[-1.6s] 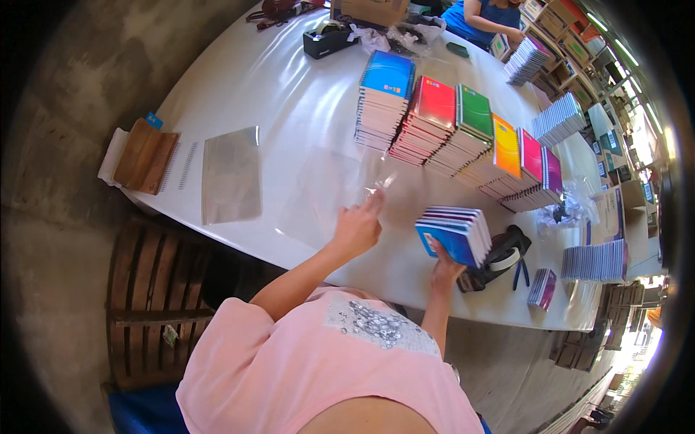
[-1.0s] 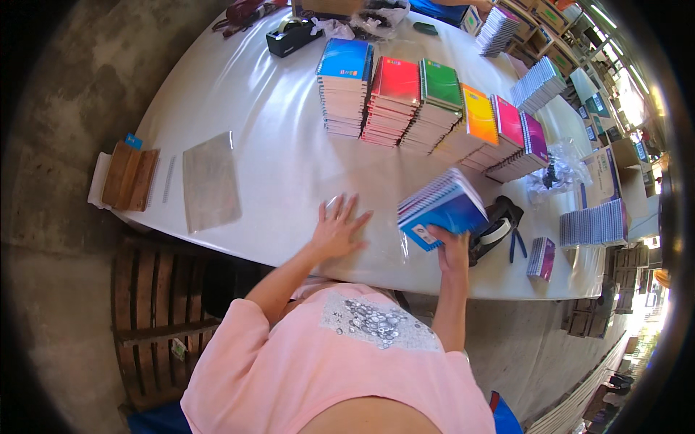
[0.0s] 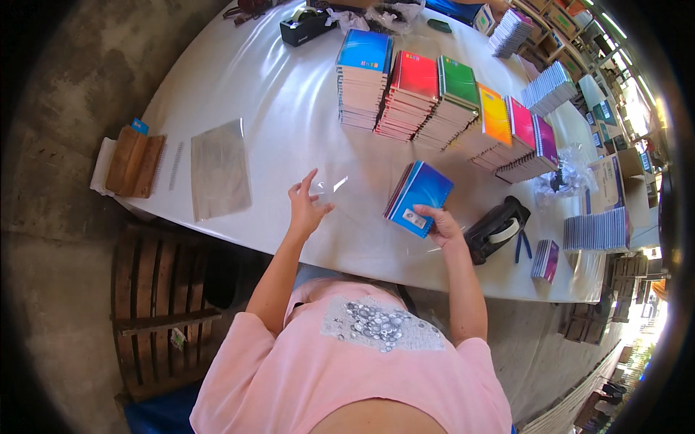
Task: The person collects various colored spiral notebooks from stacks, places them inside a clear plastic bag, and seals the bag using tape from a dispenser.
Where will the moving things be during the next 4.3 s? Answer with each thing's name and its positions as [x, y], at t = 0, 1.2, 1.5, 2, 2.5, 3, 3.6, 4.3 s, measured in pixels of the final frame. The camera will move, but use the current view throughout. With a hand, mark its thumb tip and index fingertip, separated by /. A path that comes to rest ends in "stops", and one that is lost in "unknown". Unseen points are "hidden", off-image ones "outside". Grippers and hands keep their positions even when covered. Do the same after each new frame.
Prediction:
small stack of spiral notebooks with blue cover: [419, 199] [388, 197] [388, 195] [381, 198] [383, 191] [378, 198] [383, 198] [387, 191]
clear plastic wrapping bag: [369, 217] [373, 211] [375, 213] [368, 215] [371, 202] [364, 193] [383, 214] [390, 205]
left hand: [330, 206]/[312, 170] [373, 215]/[376, 169] [343, 219]/[340, 173] [349, 222]/[350, 175] [390, 231]/[386, 176] [363, 169]/[350, 133] [376, 226]/[384, 198] [390, 220]/[410, 190]
right hand: [415, 208]/[414, 198] [382, 207]/[383, 203] [384, 206]/[385, 200] [377, 208]/[379, 204] [379, 211]/[394, 186] [376, 202]/[402, 174] [396, 204]/[418, 192] [389, 217]/[403, 200]

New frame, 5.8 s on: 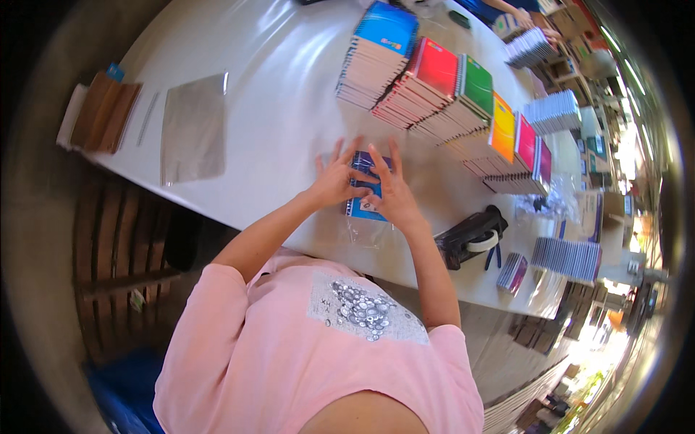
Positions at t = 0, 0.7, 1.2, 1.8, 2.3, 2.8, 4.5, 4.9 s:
clear plastic wrapping bag: [369, 199] [368, 199] [368, 199] [368, 198] [378, 188] stops
left hand: [365, 198]/[376, 179] [362, 202]/[375, 165] [360, 205]/[373, 167] [358, 205]/[366, 159] [380, 229]/[345, 152] [342, 204]/[359, 184] [334, 203]/[371, 187] [319, 202]/[372, 196]
right hand: [369, 198]/[373, 147] [468, 259]/[463, 253] [434, 234]/[443, 222] [384, 197]/[418, 167] [362, 212]/[395, 174] [365, 222]/[403, 196] [415, 239]/[435, 222] [463, 257]/[454, 259]

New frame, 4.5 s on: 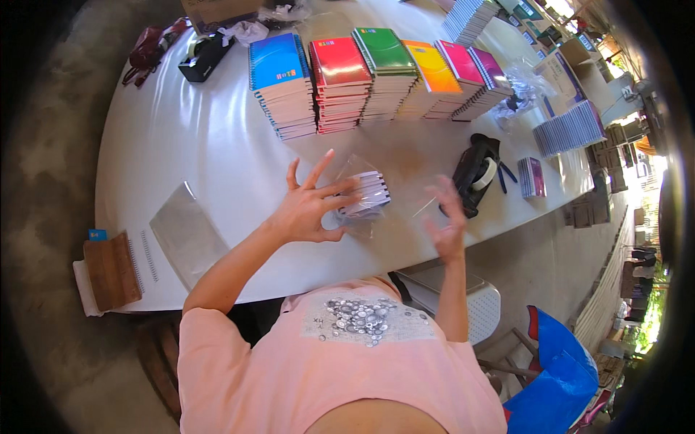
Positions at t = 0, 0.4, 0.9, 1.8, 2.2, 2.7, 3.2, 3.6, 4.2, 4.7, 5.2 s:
left hand: [338, 230]/[358, 199] [325, 237]/[363, 205] [324, 237]/[361, 205] [351, 235]/[373, 212] [365, 204]/[352, 181] [353, 187]/[332, 159] [356, 203]/[344, 159] [357, 218]/[369, 198] [362, 218]/[369, 203] [360, 220]/[368, 207] [363, 224]/[364, 198]
right hand: [424, 215]/[431, 190] [479, 198]/[474, 204] [473, 215]/[474, 216] [402, 209]/[386, 172] [375, 198]/[371, 190] [362, 186]/[362, 170] [368, 191]/[370, 185] [443, 199]/[448, 187] [488, 208]/[479, 202] [421, 212]/[413, 215] [370, 212]/[367, 234]

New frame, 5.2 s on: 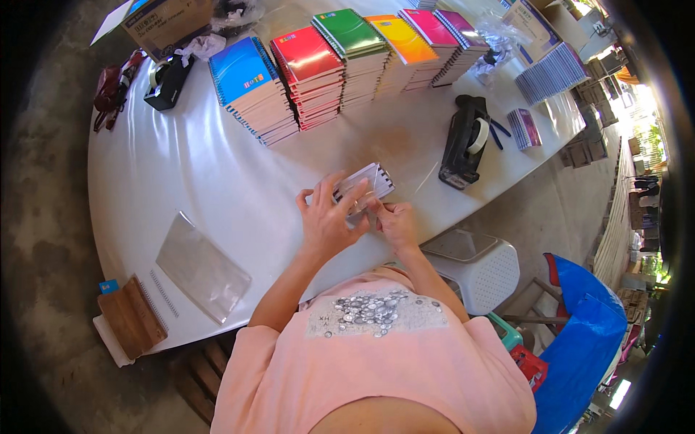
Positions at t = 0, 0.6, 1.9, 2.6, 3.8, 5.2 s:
clear plastic wrapping bag: [364, 192] [379, 185] [356, 194] [355, 192] stops
left hand: [365, 214]/[361, 188] [353, 221]/[326, 175] [354, 242]/[340, 209] [346, 241]/[361, 197] [326, 240]/[367, 200] [362, 195]/[343, 188]
right hand: [369, 199]/[371, 221] [370, 216]/[362, 173] [385, 215]/[363, 203] [355, 172]/[347, 169] [465, 178]/[468, 173] [370, 193]/[361, 153]

